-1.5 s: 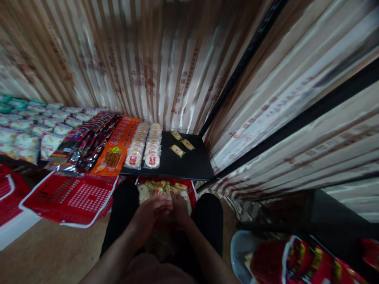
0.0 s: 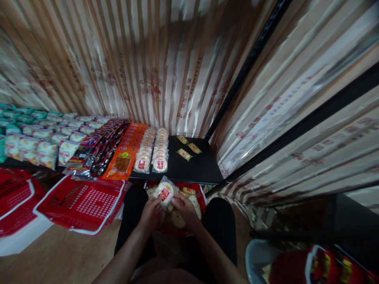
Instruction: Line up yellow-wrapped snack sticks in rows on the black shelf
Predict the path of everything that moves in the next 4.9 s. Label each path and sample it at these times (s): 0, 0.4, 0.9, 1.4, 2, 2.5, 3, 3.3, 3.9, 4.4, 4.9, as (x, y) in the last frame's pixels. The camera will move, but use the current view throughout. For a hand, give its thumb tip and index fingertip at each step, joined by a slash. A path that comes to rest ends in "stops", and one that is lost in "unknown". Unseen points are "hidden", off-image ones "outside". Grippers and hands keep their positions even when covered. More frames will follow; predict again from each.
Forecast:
round white cracker packet with red label: (164, 193) (167, 187) (162, 173) (160, 169) (160, 165) stops
round white cracker packet with red label: hidden hidden hidden hidden hidden hidden hidden hidden hidden (185, 201) (177, 196)
left hand: (162, 198)/(161, 195) (160, 197)/(156, 190) (158, 186)/(160, 173) (158, 181)/(159, 170) (160, 178)/(160, 167) (161, 176)/(160, 165) (161, 176)/(160, 164) (161, 180)/(162, 168) (177, 218)/(184, 212) (179, 212)/(182, 203) (170, 197)/(169, 197)
right hand: (172, 198)/(172, 196) (170, 190)/(171, 187) (166, 172)/(165, 169) (165, 169)/(165, 166) (165, 167)/(166, 163) (165, 164)/(167, 161) (165, 164)/(167, 161) (175, 172)/(174, 168) (191, 210)/(190, 199) (187, 203)/(181, 198) (182, 191)/(181, 185)

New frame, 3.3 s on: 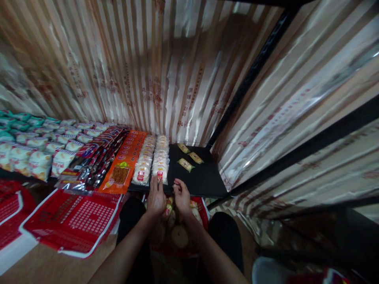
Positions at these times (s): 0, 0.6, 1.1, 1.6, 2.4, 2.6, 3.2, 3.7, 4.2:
round white cracker packet with red label: hidden hidden (187, 219) (178, 213) (169, 201) (168, 203) (143, 188) (139, 181) (140, 176)
left hand: (161, 194)/(162, 180) (178, 237)/(185, 230) (181, 231)/(183, 219) (171, 215)/(169, 214) (164, 215)/(162, 217) (159, 214)/(159, 213) (144, 196)/(140, 184) (140, 185)/(138, 178) (141, 183)/(140, 176)
right hand: (176, 186)/(175, 180) (193, 227)/(191, 214) (189, 221)/(183, 215) (184, 209)/(182, 200) (172, 205)/(176, 198) (171, 205)/(173, 199) (145, 188)/(147, 181) (142, 179)/(142, 177) (155, 174)/(154, 165)

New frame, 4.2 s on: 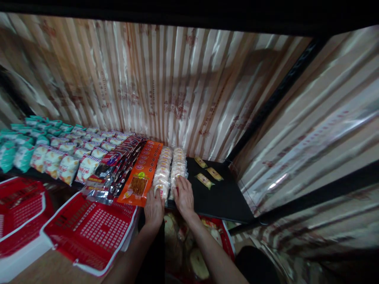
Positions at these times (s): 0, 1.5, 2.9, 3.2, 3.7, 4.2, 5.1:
round white cracker packet with red label: hidden hidden (190, 241) (188, 234) (190, 232) (181, 232) (161, 190)
left hand: (160, 197)/(159, 189) (166, 192)/(168, 186) (192, 248)/(194, 242) (189, 237)/(187, 232) (191, 234)/(189, 226) (181, 235)/(181, 224) (161, 203)/(161, 190)
right hand: (175, 189)/(174, 179) (182, 190)/(182, 180) (201, 231)/(193, 234) (196, 230)/(191, 224) (196, 232)/(193, 233) (190, 236)/(192, 224) (167, 192)/(168, 188)

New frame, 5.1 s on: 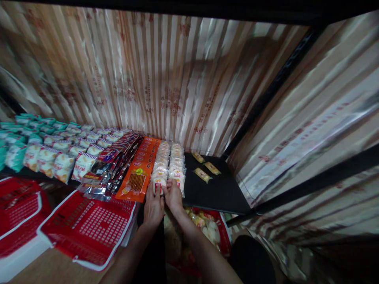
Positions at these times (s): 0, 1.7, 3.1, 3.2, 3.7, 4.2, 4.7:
round white cracker packet with red label: hidden hidden (195, 242) (194, 241) (188, 230) (181, 200) (178, 193)
left hand: (159, 197)/(159, 185) (165, 199)/(163, 184) (190, 242)/(187, 226) (190, 240)/(188, 230) (185, 227)/(182, 225) (175, 214)/(175, 199) (174, 210)/(179, 197)
right hand: (166, 186)/(166, 183) (208, 231)/(205, 224) (207, 237)/(202, 235) (204, 235)/(200, 235) (196, 233)/(194, 228) (187, 202)/(185, 201) (184, 192)/(182, 192)

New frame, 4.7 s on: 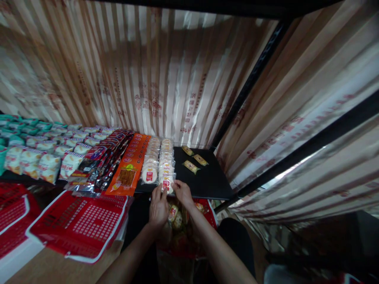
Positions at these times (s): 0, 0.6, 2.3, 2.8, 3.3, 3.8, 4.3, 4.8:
round white cracker packet with red label: hidden hidden hidden (188, 223) (185, 219) (174, 201) (153, 185) (149, 180)
left hand: (163, 201)/(167, 188) (164, 196)/(167, 184) (180, 232)/(181, 225) (178, 229)/(181, 215) (181, 220)/(181, 216) (168, 204)/(167, 199) (152, 191)/(145, 180) (150, 186)/(147, 177)

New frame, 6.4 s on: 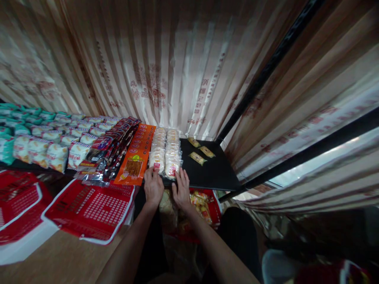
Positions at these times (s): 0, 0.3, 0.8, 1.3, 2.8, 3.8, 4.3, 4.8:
round white cracker packet with red label: hidden hidden (168, 197) (173, 201) (164, 180) (156, 170) stops
left hand: (158, 176)/(159, 169) (164, 192)/(169, 191) (168, 210)/(169, 197) (172, 201)/(172, 192) (162, 194)/(162, 181) (161, 185)/(160, 172) (161, 181)/(160, 170) (162, 181)/(160, 171)
right hand: (175, 184)/(175, 172) (173, 204)/(166, 198) (170, 198)/(167, 193) (178, 193)/(173, 194) (170, 181)/(171, 172) (166, 174)/(163, 163) (173, 178)/(170, 169) (173, 179)/(169, 169)

